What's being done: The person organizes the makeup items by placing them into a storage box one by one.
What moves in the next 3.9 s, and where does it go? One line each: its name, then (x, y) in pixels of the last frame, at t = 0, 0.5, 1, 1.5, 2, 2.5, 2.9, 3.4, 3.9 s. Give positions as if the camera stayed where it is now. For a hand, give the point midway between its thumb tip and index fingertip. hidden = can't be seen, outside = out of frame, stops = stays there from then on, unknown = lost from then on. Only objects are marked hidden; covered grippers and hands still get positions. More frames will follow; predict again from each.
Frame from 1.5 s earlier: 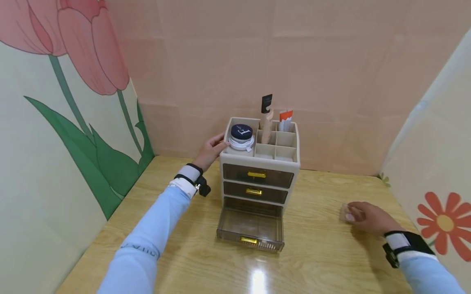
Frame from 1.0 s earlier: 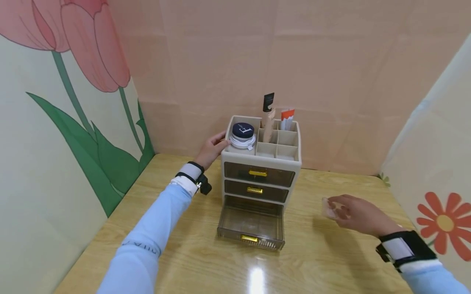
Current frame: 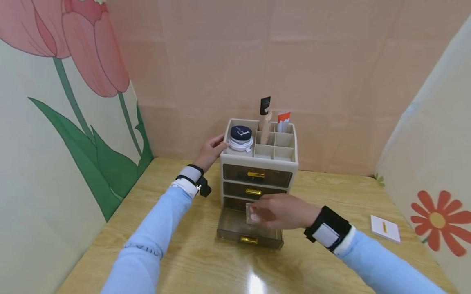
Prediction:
clear pink eyeshadow palette: (253, 214) (235, 215) (232, 213) hidden hidden hidden (240, 209) stops
right hand: (269, 216) (250, 220) (245, 216) (249, 212) (250, 212) (249, 213) (250, 218) (293, 218) (363, 224)

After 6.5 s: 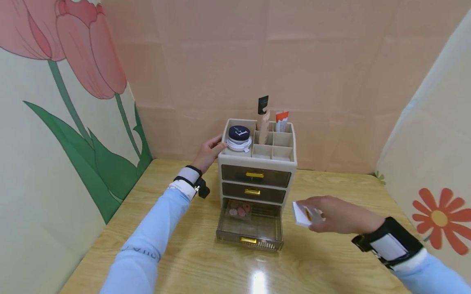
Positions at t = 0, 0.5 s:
white square compact with gold stripe: (305, 214) (265, 218)
right hand: (313, 215) (275, 220)

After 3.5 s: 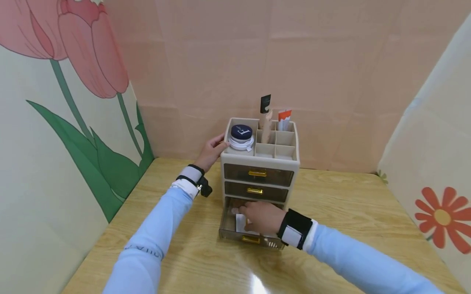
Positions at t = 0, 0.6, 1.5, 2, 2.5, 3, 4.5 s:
translucent brown drawer with gold handle: (252, 229) (252, 229) (253, 227) (254, 225) (254, 219) (253, 213) (254, 205)
right hand: (254, 222) (258, 242) (258, 247) (258, 243) (260, 233) (260, 221) (262, 214)

